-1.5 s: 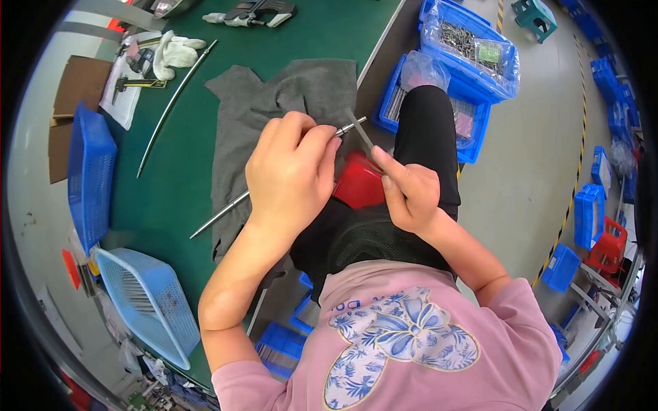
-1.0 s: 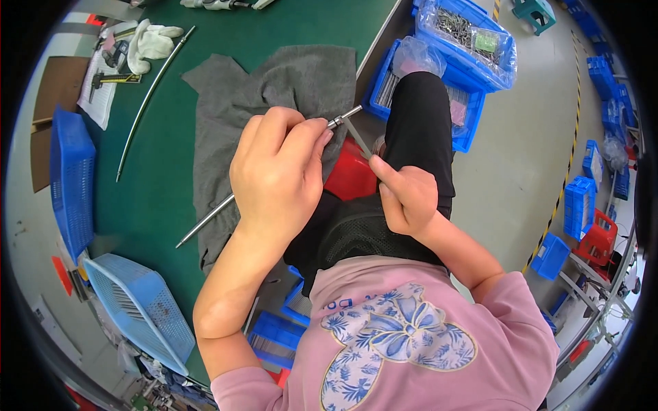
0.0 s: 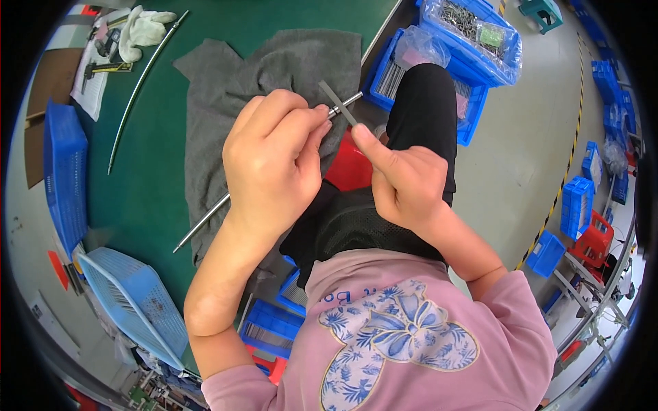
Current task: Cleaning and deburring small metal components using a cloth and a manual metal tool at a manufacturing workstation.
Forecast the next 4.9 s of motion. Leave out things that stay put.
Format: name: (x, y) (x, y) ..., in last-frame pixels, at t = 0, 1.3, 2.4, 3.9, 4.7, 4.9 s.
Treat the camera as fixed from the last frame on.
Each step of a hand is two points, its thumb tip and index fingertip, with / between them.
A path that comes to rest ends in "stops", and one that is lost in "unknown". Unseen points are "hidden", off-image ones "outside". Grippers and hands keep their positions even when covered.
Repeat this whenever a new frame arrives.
long steel rod with collar: (225, 198) (228, 200) (238, 194) (235, 196) (231, 198) (229, 197)
flat metal hand file: (341, 107) (355, 119) (359, 109) (362, 123) (339, 99) (331, 85)
left hand: (318, 125)/(320, 116) (322, 127)/(322, 120) (330, 128)/(327, 127) (328, 124)/(321, 124) (321, 128)/(314, 129) (325, 124)/(319, 123)
right hand: (381, 164)/(353, 129) (388, 163)/(370, 137) (388, 164)/(362, 131) (365, 150)/(351, 131) (378, 157)/(355, 127) (373, 153)/(353, 116)

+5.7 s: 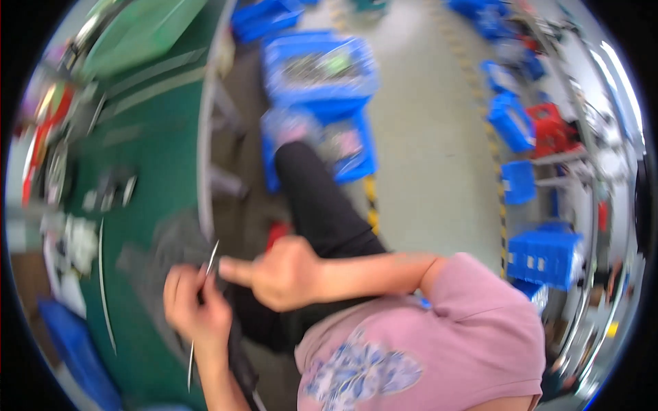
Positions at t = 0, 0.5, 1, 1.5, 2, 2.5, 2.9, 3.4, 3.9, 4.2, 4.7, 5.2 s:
long steel rod with collar: (195, 319) (197, 345) (197, 346) (196, 349) (195, 348) (196, 348) (197, 352) (192, 353) (196, 354) (201, 346) stops
flat metal hand file: (229, 248) (240, 256) (211, 244) (215, 242) (235, 248) (245, 252) (213, 243) (279, 247) (278, 233) (265, 243) (248, 255) (256, 253)
left hand: (204, 273)/(202, 278) (221, 271)/(215, 276) (220, 272)/(215, 276) (219, 270)/(213, 275) (219, 271)/(213, 275) (219, 271)/(212, 276) (219, 271)/(212, 275) (215, 272)/(210, 271) (220, 277)/(214, 274) (223, 271)/(215, 273) (224, 271)/(219, 274) (227, 273)/(221, 276)
right hand: (253, 275)/(217, 261) (285, 265)/(249, 261) (275, 266)/(235, 259) (268, 261)/(235, 254) (261, 263)/(233, 258) (267, 260)/(241, 256) (259, 266)/(230, 258) (312, 264)/(287, 258) (311, 259)/(288, 246) (303, 266)/(277, 256) (297, 270)/(258, 266) (307, 269)/(267, 267)

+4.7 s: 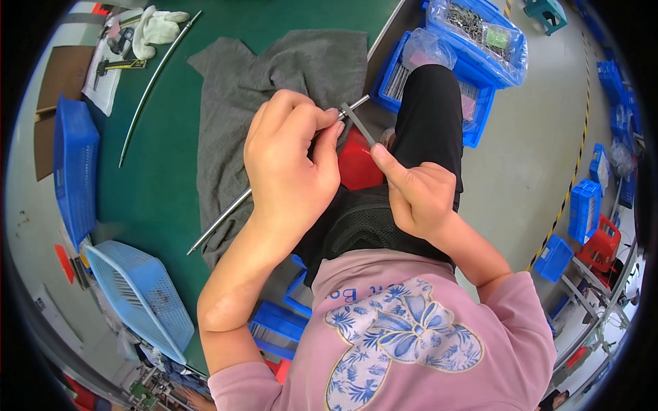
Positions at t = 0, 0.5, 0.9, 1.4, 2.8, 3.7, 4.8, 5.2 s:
flat metal hand file: (361, 127) (370, 132) (376, 136) (358, 114) (371, 128) (345, 91) (358, 115) (336, 88)
right hand: (393, 176)/(372, 145) (402, 181)/(379, 151) (408, 188)/(387, 156) (398, 168)/(368, 135) (411, 180)/(382, 142) (369, 145)/(351, 119) (390, 163)/(362, 127) (373, 152)/(349, 121)

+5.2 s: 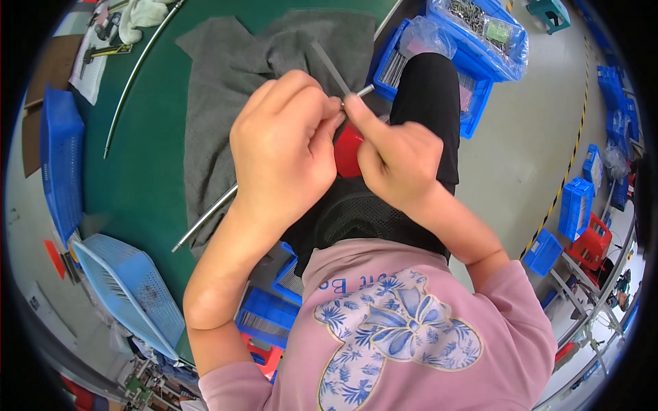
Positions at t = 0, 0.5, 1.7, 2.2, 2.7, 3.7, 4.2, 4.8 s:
long steel rod with collar: (233, 190) (230, 192) (230, 182) (225, 121) (225, 89) (207, 180) (220, 174) (224, 175)
flat metal hand file: (334, 72) (334, 77) (391, 120) (362, 95) (382, 72) (353, 1) (357, 96) (355, 106)
left hand: (328, 117)/(324, 117) (327, 114)/(322, 113) (330, 109)/(326, 101) unknown
right hand: (370, 140)/(347, 107) (354, 130)/(343, 106) (394, 158)/(395, 139) (362, 146)/(372, 112) (377, 122)/(370, 96) (349, 69)/(336, 41) (376, 155)/(368, 116) (380, 163)/(366, 128)

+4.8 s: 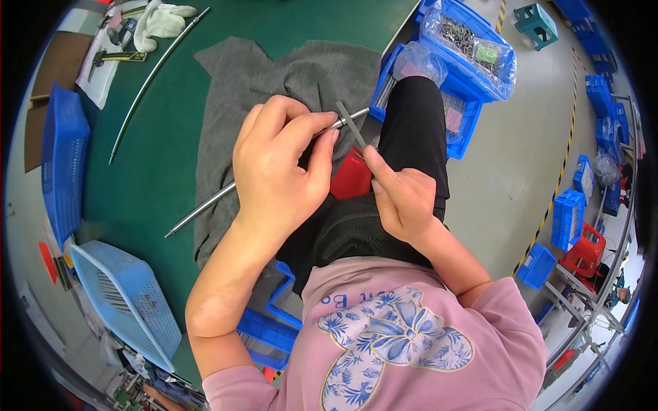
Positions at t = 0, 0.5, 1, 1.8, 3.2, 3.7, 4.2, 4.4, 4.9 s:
flat metal hand file: (354, 127) (355, 130) (336, 97) hidden (284, 126) (331, 106) (331, 99) (341, 118) (349, 136)
left hand: (325, 134)/(328, 123) (327, 134)/(329, 130) (327, 137)/(329, 132) (294, 135)/(295, 128) (264, 119)/(255, 120) (319, 130)/(318, 125) (321, 134)/(320, 129) stops
right hand: (376, 180)/(364, 147) (372, 186)/(356, 148) (371, 176)/(351, 129) (331, 177)/(318, 131) (308, 183)/(298, 137) (352, 161)/(343, 124) (342, 162)/(334, 127) (350, 168)/(342, 140) (359, 168)/(354, 143)

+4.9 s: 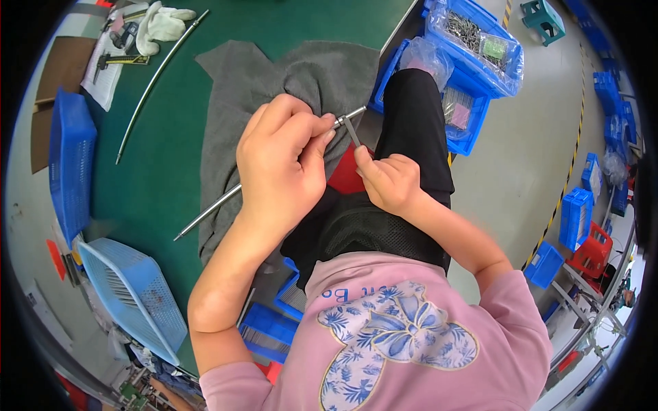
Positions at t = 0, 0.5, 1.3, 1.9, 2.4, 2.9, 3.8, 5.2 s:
flat metal hand file: (353, 135) (352, 128) (331, 95) (335, 105) (327, 94) (348, 130) (333, 109) (329, 100)
right hand: (364, 166)/(357, 141) (351, 166)/(347, 137) (373, 174)/(346, 128) (364, 169)/(344, 135) (364, 154)/(345, 122) (377, 175)/(362, 144) (354, 150)/(342, 124) (359, 154)/(343, 123)

